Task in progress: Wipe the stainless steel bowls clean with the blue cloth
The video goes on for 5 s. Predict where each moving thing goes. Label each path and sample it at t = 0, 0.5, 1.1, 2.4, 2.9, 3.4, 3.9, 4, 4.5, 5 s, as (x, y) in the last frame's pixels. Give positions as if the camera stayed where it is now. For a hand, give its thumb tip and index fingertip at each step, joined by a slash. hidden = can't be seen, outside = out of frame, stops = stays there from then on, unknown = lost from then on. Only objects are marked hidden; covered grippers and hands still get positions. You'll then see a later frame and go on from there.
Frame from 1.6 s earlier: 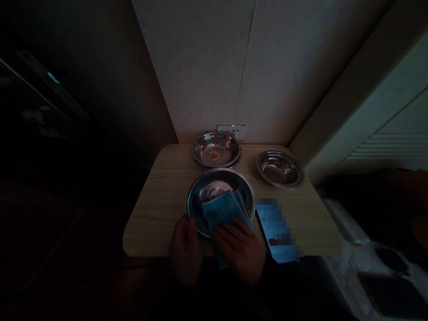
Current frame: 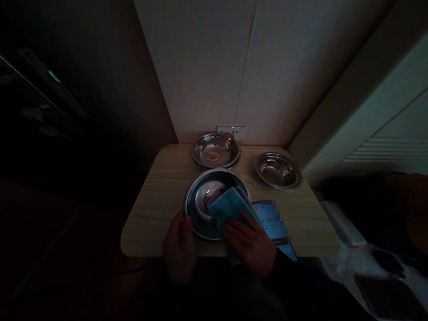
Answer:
blue cloth: (232, 213) (229, 216) (218, 217) (217, 220) (220, 220) (218, 220) (214, 207) (216, 207) (218, 210) (213, 198)
left hand: (188, 217)/(189, 211) (188, 213)/(189, 209) (191, 223)/(193, 224) (186, 221)/(190, 225) (187, 218)/(191, 220) (188, 222)/(193, 221) (190, 222)/(195, 218) (191, 222)/(196, 222) (192, 224)/(198, 225) (194, 223)/(197, 219)
right hand: (227, 240)/(217, 233) (222, 241)/(213, 233) (201, 240)/(198, 228) (204, 246)/(198, 236) (206, 244)/(199, 234) (209, 238)/(198, 230) (208, 228)/(199, 223) (210, 229)/(201, 225) (212, 231)/(205, 230) (205, 216)/(197, 211)

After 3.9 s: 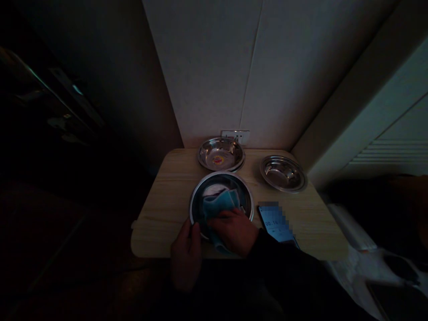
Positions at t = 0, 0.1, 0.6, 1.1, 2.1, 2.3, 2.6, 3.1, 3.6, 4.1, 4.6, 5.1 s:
blue cloth: (221, 210) (222, 209) (225, 212) (220, 201) (221, 206) (222, 204) (219, 214) (220, 218) (235, 215) stops
left hand: (198, 223)/(202, 220) (199, 223)/(204, 224) (200, 225)/(205, 227) (202, 225)/(204, 220) (201, 223)/(205, 227) (203, 222)/(206, 225) (194, 223)/(199, 221) (195, 228)/(201, 227) (199, 227)/(203, 227) (196, 225)/(199, 226) (195, 225)/(199, 226) (190, 222)/(192, 221)
right hand: (215, 230)/(206, 225) (217, 231)/(208, 227) (219, 233)/(212, 231) (212, 218)/(204, 213) (218, 228)/(209, 227) (215, 224)/(206, 220) (213, 241)/(203, 234) (207, 245)/(197, 232) (227, 247)/(223, 237) (227, 248)/(220, 237) (232, 243)/(221, 235) (226, 242)/(219, 233)

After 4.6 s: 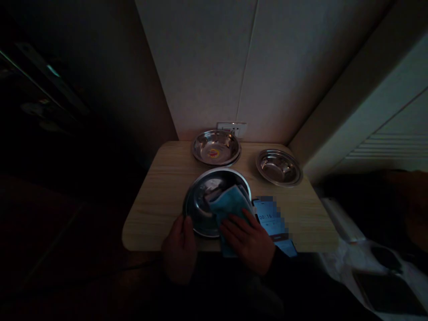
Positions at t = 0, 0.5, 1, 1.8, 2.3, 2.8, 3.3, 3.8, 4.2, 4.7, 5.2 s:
blue cloth: (231, 210) (228, 210) (211, 209) (226, 204) (220, 208) (224, 206) (231, 208) (227, 206) (217, 211) (221, 207) (213, 196)
left hand: (188, 219)/(192, 220) (182, 216)/(185, 215) (183, 218)/(185, 212) (188, 219)/(191, 215) (188, 221)/(192, 217) (188, 222)/(193, 220) (187, 218)/(191, 218) (187, 219)/(190, 219) (187, 218)/(190, 216) (189, 218)/(194, 215) (192, 217)/(195, 215)
right hand: (225, 237)/(215, 229) (220, 236)/(213, 227) (197, 233)/(191, 219) (212, 226)/(206, 221) (208, 225)/(199, 218) (210, 225)/(204, 220) (221, 234)/(215, 220) (214, 232)/(211, 219) (205, 238)/(197, 220) (213, 229)/(201, 218) (206, 204)/(197, 190)

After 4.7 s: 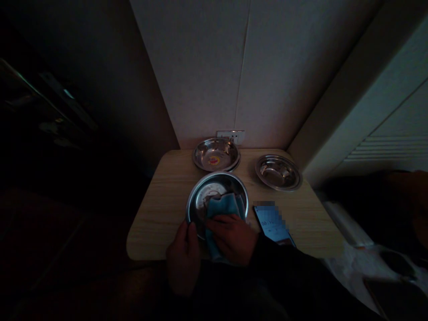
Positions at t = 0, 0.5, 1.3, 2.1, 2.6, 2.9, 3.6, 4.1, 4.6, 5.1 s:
large stainless steel bowl: (217, 205) (215, 208) (215, 208) (221, 220) (220, 218) (221, 220) (216, 219) (218, 213) (218, 216) (214, 215)
blue cloth: (223, 214) (214, 202) (213, 205) (257, 210) (209, 227) (216, 230) (213, 228) (220, 226) (267, 226) (219, 228)
left hand: (191, 225)/(196, 222) (194, 224)/(197, 222) (192, 224)/(196, 222) (192, 223)/(196, 223) (185, 228)/(191, 227) (189, 225)/(194, 224) (190, 230)/(193, 227) (192, 226)/(191, 225) (196, 231)/(196, 234) (192, 231)/(191, 236)
right hand: (215, 236)/(203, 225) (207, 211)/(199, 198) (202, 220)/(192, 205) (254, 206)/(250, 196) (197, 240)/(195, 225) (204, 255)/(201, 247) (198, 253)/(197, 247) (215, 251)/(206, 242) (279, 235)/(276, 215) (219, 253)/(210, 250)

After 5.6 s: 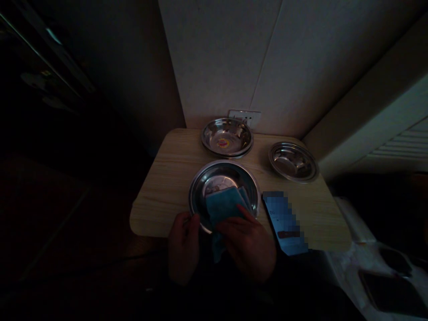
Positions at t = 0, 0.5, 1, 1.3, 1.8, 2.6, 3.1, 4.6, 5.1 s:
large stainless steel bowl: (224, 198) (228, 196) (226, 193) (222, 191) (220, 194) (216, 192) (211, 192) stops
blue cloth: (226, 210) (232, 207) (232, 203) (223, 205) (291, 214) (245, 205) (248, 196) (271, 202) (257, 207)
left hand: (199, 214)/(198, 219) (202, 212)/(203, 218) (203, 212)/(205, 218) (199, 213)/(201, 223) (198, 210)/(199, 223) (210, 215)/(206, 219) (208, 216)/(207, 221) (206, 217)/(204, 224) (223, 230)/(227, 217)
right hand: (220, 236)/(211, 234) (225, 231)/(216, 232) (225, 227)/(218, 229) (214, 224)/(207, 226) (307, 214)/(301, 205) (234, 226)/(226, 217) (238, 219)/(230, 212) (282, 212)/(280, 198) (263, 223)/(257, 208)

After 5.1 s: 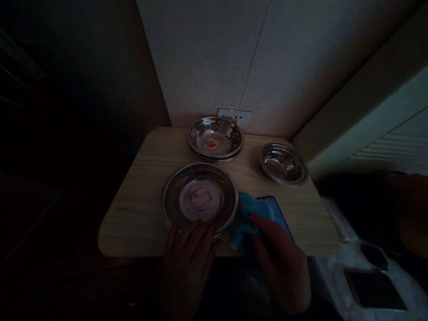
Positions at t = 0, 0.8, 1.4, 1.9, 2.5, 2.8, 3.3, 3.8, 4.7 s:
blue cloth: (250, 217) (246, 220) (236, 226) (237, 224) (236, 218) (238, 217) (231, 227) (258, 222) (238, 216)
left hand: (212, 243)/(216, 229) (199, 254)/(204, 250) (205, 248)/(211, 240) (205, 247)/(213, 241) (202, 240)/(209, 236) (200, 241)/(208, 235) (198, 241)/(206, 236) (176, 247)/(170, 241) (198, 234)/(202, 241)
right hand: (256, 235)/(250, 218) (245, 224)/(240, 214) (232, 237)/(227, 225) (234, 224)/(228, 218) (235, 216)/(229, 213) (234, 214)/(229, 212) (234, 217)/(228, 213) (260, 218)/(257, 210) (237, 212)/(232, 205)

